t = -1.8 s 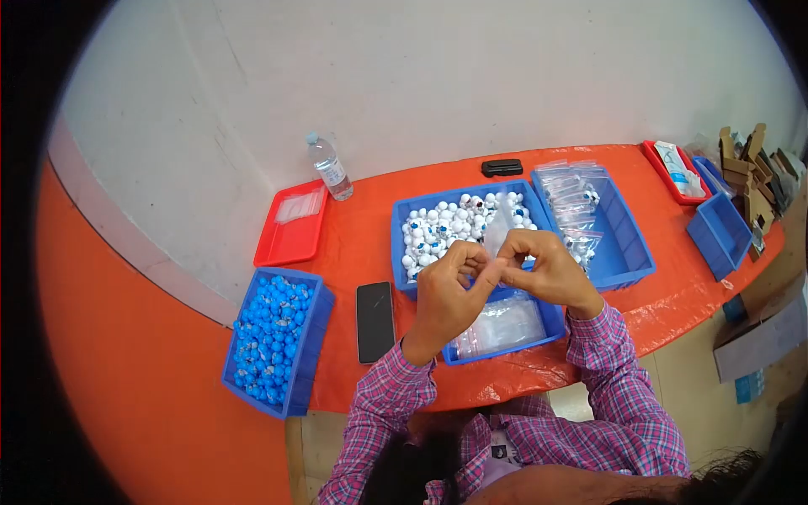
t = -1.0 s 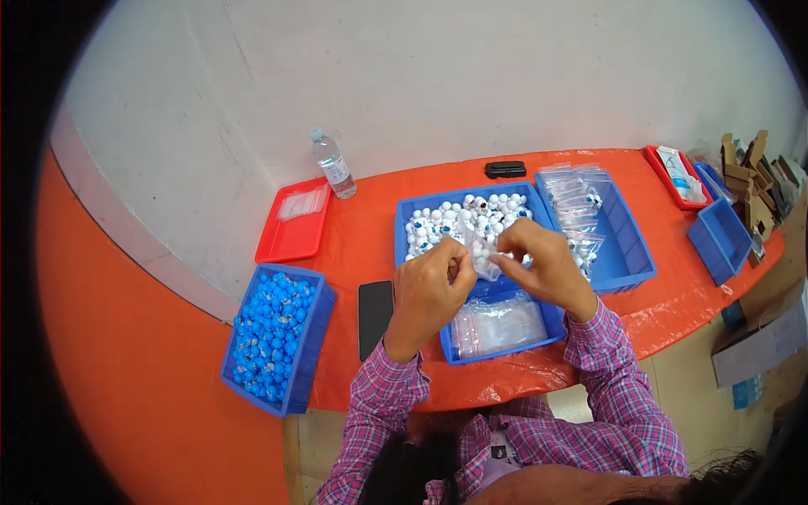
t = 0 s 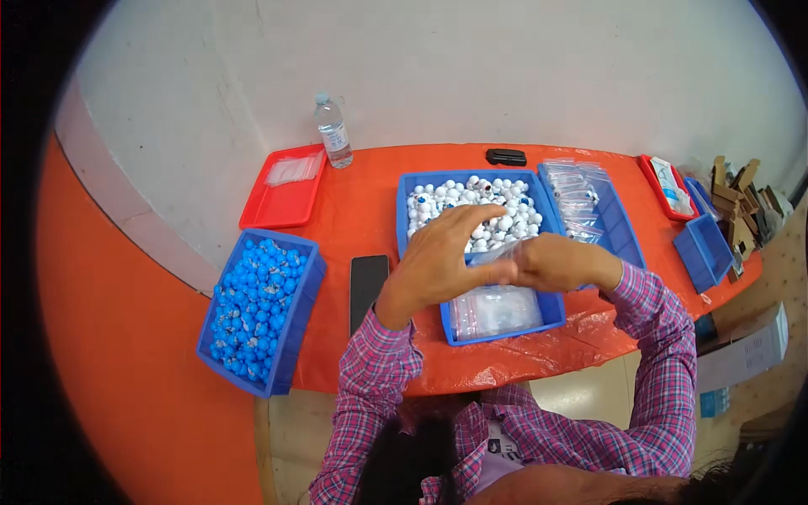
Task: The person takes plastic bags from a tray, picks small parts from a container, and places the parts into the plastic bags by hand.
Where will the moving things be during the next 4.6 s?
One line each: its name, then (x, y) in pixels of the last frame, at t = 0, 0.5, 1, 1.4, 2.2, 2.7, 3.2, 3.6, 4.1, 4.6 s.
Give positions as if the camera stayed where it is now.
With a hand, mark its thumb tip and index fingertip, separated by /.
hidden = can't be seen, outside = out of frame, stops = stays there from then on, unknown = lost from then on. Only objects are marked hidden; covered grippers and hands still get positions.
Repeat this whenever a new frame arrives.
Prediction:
clear zip bag: (492, 256) (520, 256) (513, 293) (499, 289) (489, 271) (494, 279) (497, 279) (492, 268) (490, 271) (491, 279)
small white astronaut figure: hidden hidden hidden hidden (492, 234) (496, 268) (499, 272) (489, 270) (484, 275) (487, 292)
small white astronaut figure: hidden hidden hidden hidden hidden hidden (416, 230) (499, 253) (496, 269) (504, 286)
left hand: (493, 260)/(499, 227) (496, 299)/(513, 240) (519, 321)/(529, 276) (508, 316)/(523, 276) (503, 285)/(509, 254) (508, 278)/(516, 265) (510, 284)/(517, 266) (506, 277)/(506, 256) (506, 279)/(505, 255) (501, 280)/(513, 261)
right hand: (507, 278)/(503, 274) (542, 261)/(526, 263) (533, 297)/(524, 296) (488, 223)/(483, 218) (500, 239)/(492, 221) (468, 236)/(460, 228) (425, 232)/(416, 223) (503, 259)/(505, 254) (497, 268)/(503, 261) (509, 276)/(513, 267)

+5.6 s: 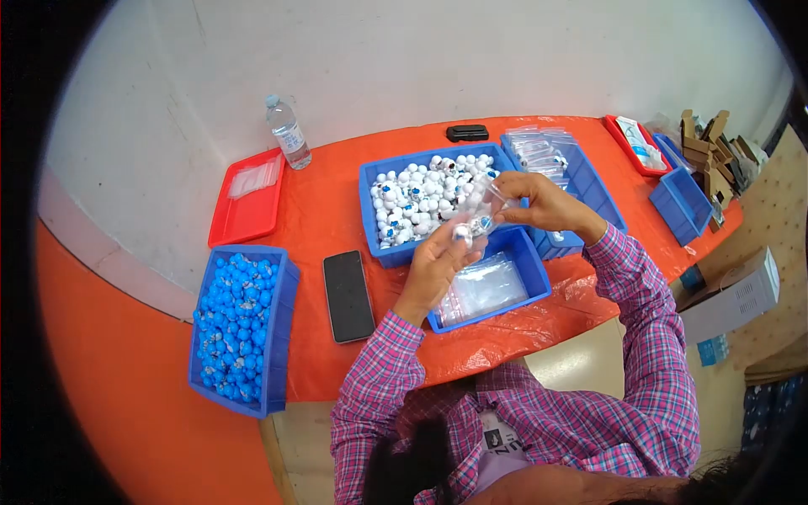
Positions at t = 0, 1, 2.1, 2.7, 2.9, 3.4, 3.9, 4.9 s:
clear zip bag: (476, 216) (472, 226) (475, 218) (468, 230) (465, 233) (473, 226) (473, 227) (483, 236)
small white astronaut figure: (462, 234) (457, 250) hidden hidden hidden hidden hidden hidden
small white astronaut figure: hidden hidden (479, 168) (484, 209) (474, 223) (476, 221) (478, 225) (480, 236)
left hand: (468, 246)/(466, 217) (444, 228)/(466, 220) (465, 245)/(467, 217) (470, 244)/(467, 218) (471, 244)/(465, 219) (473, 244)/(469, 217) (469, 246)/(471, 219) (486, 256)/(479, 228)
right hand: (501, 228)/(492, 214) (498, 225)/(491, 214) (481, 172)/(475, 163) (485, 214)/(482, 204) (485, 222)/(480, 214) (490, 219)/(491, 216) (495, 219)/(494, 216) (489, 224)/(485, 217)

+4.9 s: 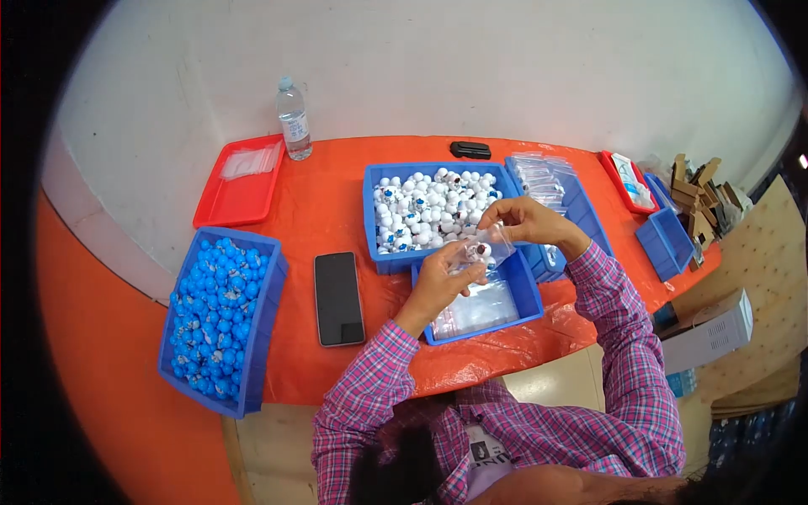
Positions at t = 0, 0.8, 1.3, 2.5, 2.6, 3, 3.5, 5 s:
clear zip bag: (482, 251) (478, 250) (469, 244) (456, 238) (452, 235) (460, 230) (471, 230) (493, 230)
small white astronaut figure: (478, 251) (472, 252) (457, 247) hidden hidden hidden hidden hidden
small white astronaut figure: hidden hidden (392, 194) (458, 230) (452, 230) (457, 224) (470, 229) hidden
left hand: (483, 271)/(477, 244) (473, 256)/(474, 237) (466, 258)/(467, 232) (459, 254)/(449, 226) (457, 253)/(447, 224) (459, 262)/(451, 226) (468, 250)/(461, 220) (490, 228)/(488, 208)
right hand: (491, 240)/(486, 233) (482, 231)/(484, 230) (397, 197)/(392, 189) (477, 229)/(476, 219) (476, 230)/(476, 221) (491, 214)/(489, 210) (503, 206)/(501, 202) (515, 214)/(515, 210)

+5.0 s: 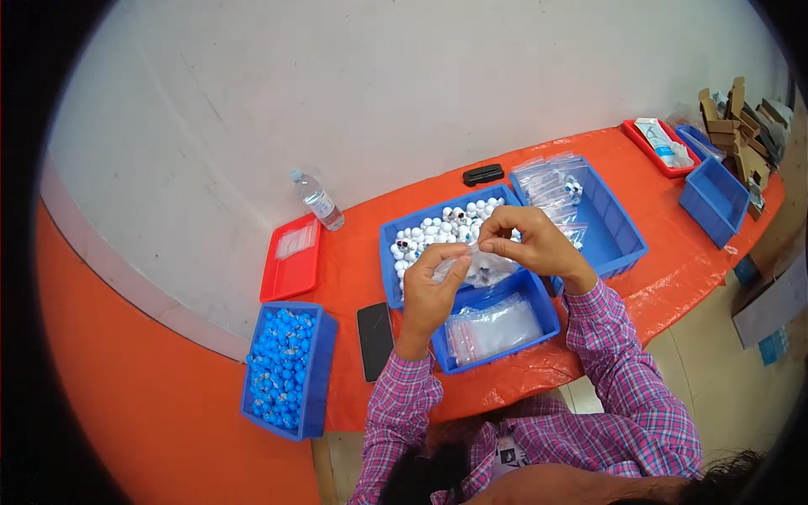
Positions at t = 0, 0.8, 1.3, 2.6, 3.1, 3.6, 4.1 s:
clear zip bag: (477, 264) (491, 259) (578, 172) (547, 178) stops
clear zip bag: hidden hidden hidden hidden (497, 331) (488, 311) (488, 321)
left hand: (471, 264)/(467, 245) (466, 260)/(460, 259) (458, 275)/(454, 271) (456, 300)/(457, 297) (466, 301)/(465, 294) (472, 304)/(469, 295) (479, 311)/(476, 304)
right hand: (487, 246)/(487, 242) (495, 239)/(495, 237) (601, 153)/(599, 153) (558, 225)/(556, 224) (499, 322)/(494, 310) (500, 293)/(495, 284) (502, 303)/(493, 295)

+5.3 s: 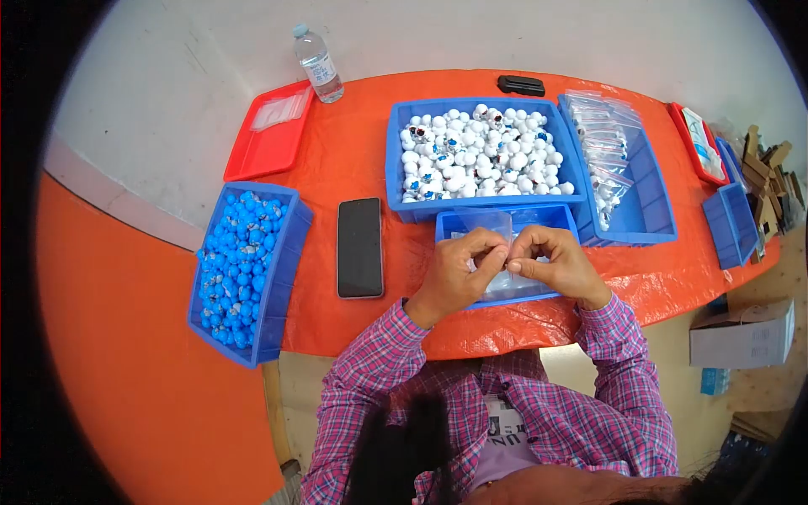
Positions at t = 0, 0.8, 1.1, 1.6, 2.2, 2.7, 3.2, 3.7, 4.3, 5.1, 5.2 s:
clear zip bag: (495, 239) (493, 237) (493, 235) (501, 247) (508, 245) (545, 246) (525, 263) (501, 234) (492, 227) (499, 229) (500, 229)
small white astronaut figure: hidden hidden hidden hidden hidden hidden hidden hidden (475, 140) (511, 211) (512, 212)
left hand: (506, 257)/(503, 253) (499, 256)/(502, 254) (498, 252)/(502, 248) (491, 251)/(491, 252) (485, 256)/(479, 256) (513, 249)/(511, 225) (526, 286)/(537, 226) (519, 270)/(529, 222) (512, 243)/(522, 211) (515, 233)/(527, 216) (514, 235)/(526, 217)

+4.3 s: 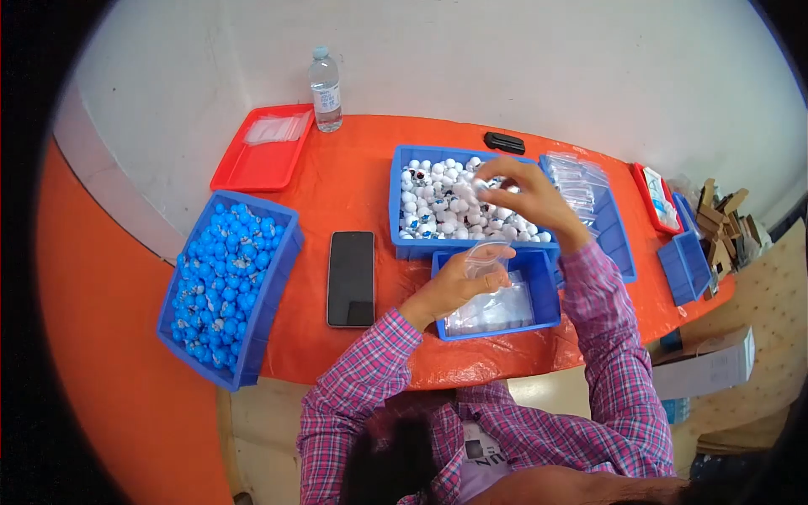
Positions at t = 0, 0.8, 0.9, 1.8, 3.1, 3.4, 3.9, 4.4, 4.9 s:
clear zip bag: (485, 265) (489, 267) (489, 268) (484, 265) (481, 262) (483, 248) (489, 266) (504, 273) (484, 257)
small white astronaut figure: (476, 187) (501, 252) (501, 253) (478, 264) (477, 283) (478, 267) (468, 277) (481, 285) (466, 270)
small white astronaut figure: hidden hidden hidden (490, 244) (492, 282) (496, 271) (482, 279) (495, 285) hidden
left hand: (504, 279)/(510, 252) (505, 271)/(513, 258) (505, 272)/(512, 258) (498, 273)/(502, 262) (486, 267)/(496, 241) (498, 282)/(501, 245) (489, 288)/(496, 262) (504, 299)/(514, 276) (491, 273)/(491, 244)
right hand: (478, 199)/(475, 184) (448, 197)/(440, 188) (438, 196)/(428, 188) (494, 256)/(495, 239) (500, 248)/(505, 244) (503, 228)/(506, 224) (518, 268)/(524, 263) (506, 169)/(503, 166) (500, 175)/(495, 163)

